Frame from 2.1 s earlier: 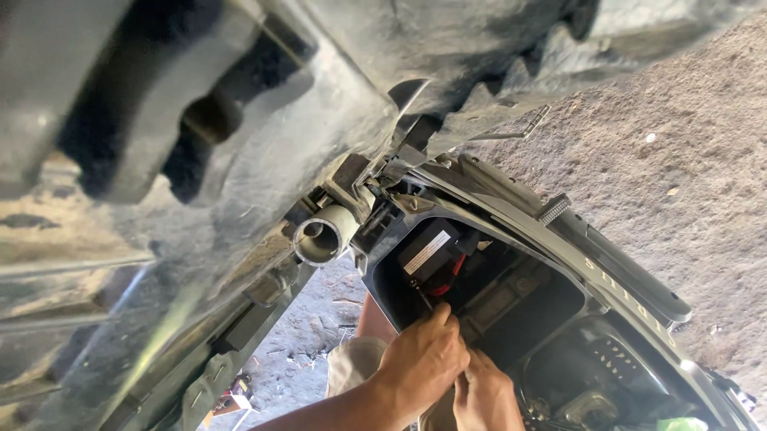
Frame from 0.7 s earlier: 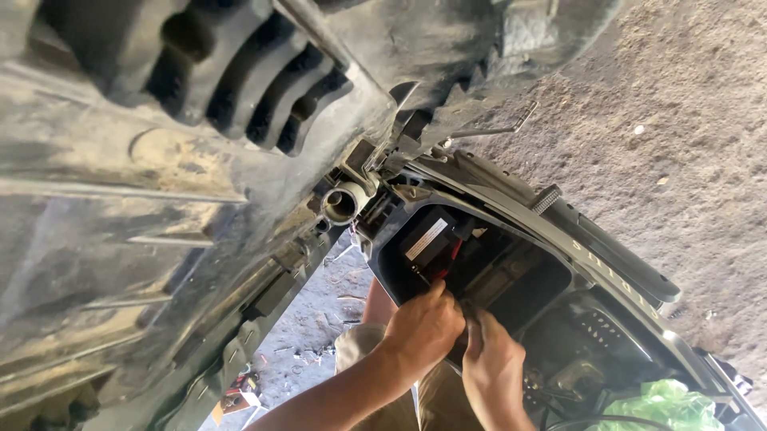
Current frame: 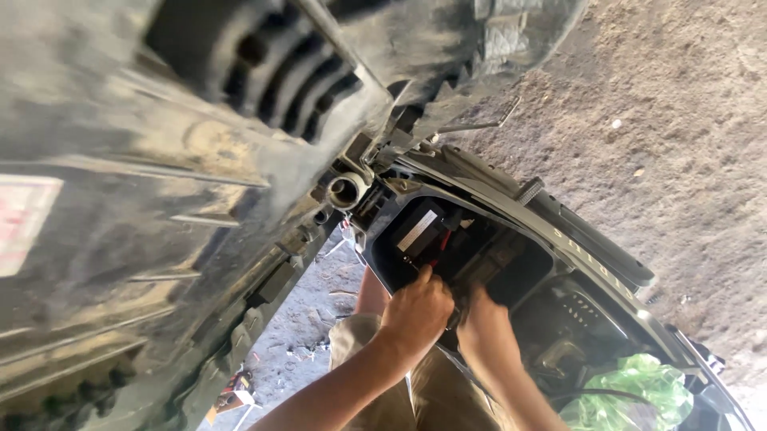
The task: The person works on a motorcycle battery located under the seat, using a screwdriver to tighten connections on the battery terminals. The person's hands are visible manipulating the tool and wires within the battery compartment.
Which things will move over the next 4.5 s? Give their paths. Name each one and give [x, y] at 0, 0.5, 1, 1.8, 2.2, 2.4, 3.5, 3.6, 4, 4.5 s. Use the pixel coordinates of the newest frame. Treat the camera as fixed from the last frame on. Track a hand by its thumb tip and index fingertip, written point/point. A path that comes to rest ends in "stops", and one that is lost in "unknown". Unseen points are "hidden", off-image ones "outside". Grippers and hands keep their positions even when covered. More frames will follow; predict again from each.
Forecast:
dark-handled screwdriver: [458, 300] [455, 304] [454, 305] [455, 303] [453, 293] [455, 305] [463, 304] [461, 300] [454, 294] [436, 298]
left hand: [440, 304]/[434, 302] [440, 299]/[435, 297] [440, 299]/[434, 296] [436, 291]/[431, 292] [438, 288]/[431, 293] [441, 292]/[432, 290] [446, 293]/[439, 293] [445, 292]/[439, 291] [438, 290]/[434, 291] [415, 297]/[416, 292]
right hand: [472, 318]/[471, 309] [466, 328]/[462, 308] [466, 321]/[467, 303] [466, 306]/[463, 299] [465, 326]/[471, 290] [468, 322]/[466, 299] [471, 295]/[474, 304] [474, 286]/[472, 301] [468, 325]/[468, 302] [452, 302]/[450, 306]

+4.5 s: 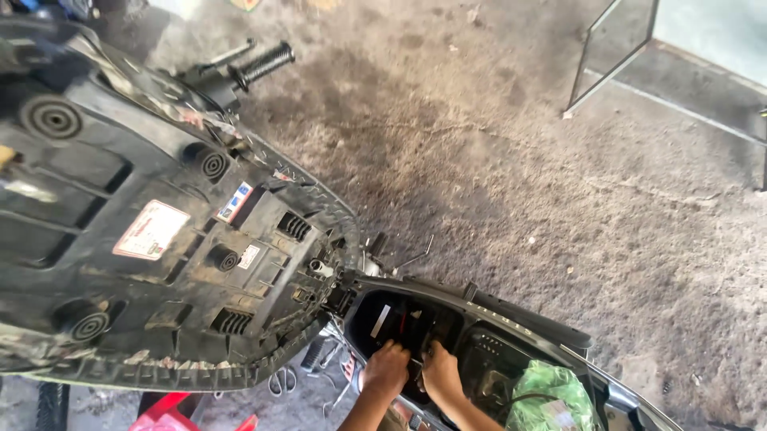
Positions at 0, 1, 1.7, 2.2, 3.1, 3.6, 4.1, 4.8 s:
left hand: [403, 366]/[404, 363] [402, 365]/[402, 365] [402, 362]/[401, 364] [399, 366]/[399, 364] [399, 361]/[400, 361] [399, 355]/[399, 360] [399, 355]/[403, 329] [409, 356]/[411, 340]
right hand: [424, 356]/[426, 362] [426, 380]/[418, 363] [418, 377]/[416, 366] [434, 379]/[425, 353] [417, 362]/[415, 371] [421, 378]/[415, 360] [414, 375]/[419, 376] [418, 363]/[417, 361]

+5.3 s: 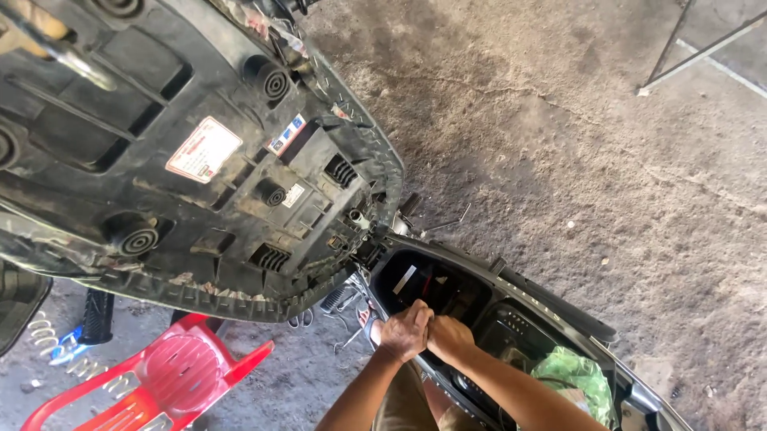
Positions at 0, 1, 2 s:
left hand: [428, 319]/[429, 313] [432, 309]/[432, 296] [415, 285]/[411, 286]
right hand: [429, 333]/[432, 338] [431, 327]/[432, 326] outside/[564, 428]

